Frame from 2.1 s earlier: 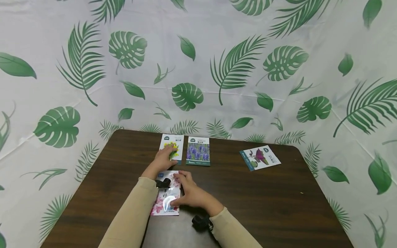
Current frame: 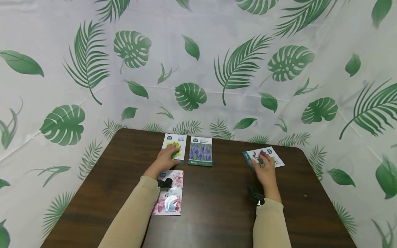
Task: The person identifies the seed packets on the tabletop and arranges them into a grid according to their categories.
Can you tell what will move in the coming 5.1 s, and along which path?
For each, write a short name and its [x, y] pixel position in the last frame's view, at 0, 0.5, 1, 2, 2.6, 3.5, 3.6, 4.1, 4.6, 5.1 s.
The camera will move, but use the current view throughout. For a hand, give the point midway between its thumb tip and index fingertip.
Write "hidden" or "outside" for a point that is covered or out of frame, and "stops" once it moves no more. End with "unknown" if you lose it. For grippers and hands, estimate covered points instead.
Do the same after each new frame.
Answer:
white seed packet with magenta picture: [264, 158] [264, 158] [264, 158] [257, 164] [255, 166] [242, 173] [240, 175] [239, 177] [228, 181] [226, 183]
right hand: [258, 158] [258, 160] [256, 160] [255, 166] [252, 163] [237, 167] [236, 167] [233, 169] [222, 172] [218, 175]

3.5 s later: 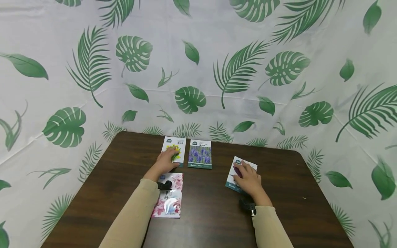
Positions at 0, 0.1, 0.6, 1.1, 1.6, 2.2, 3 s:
white seed packet with magenta picture: [241, 175] [239, 177] [238, 179] [227, 183] [224, 185] [219, 189] [207, 197]
right hand: [236, 169] [235, 169] [232, 171] [221, 174] [217, 177] [213, 181] [200, 192]

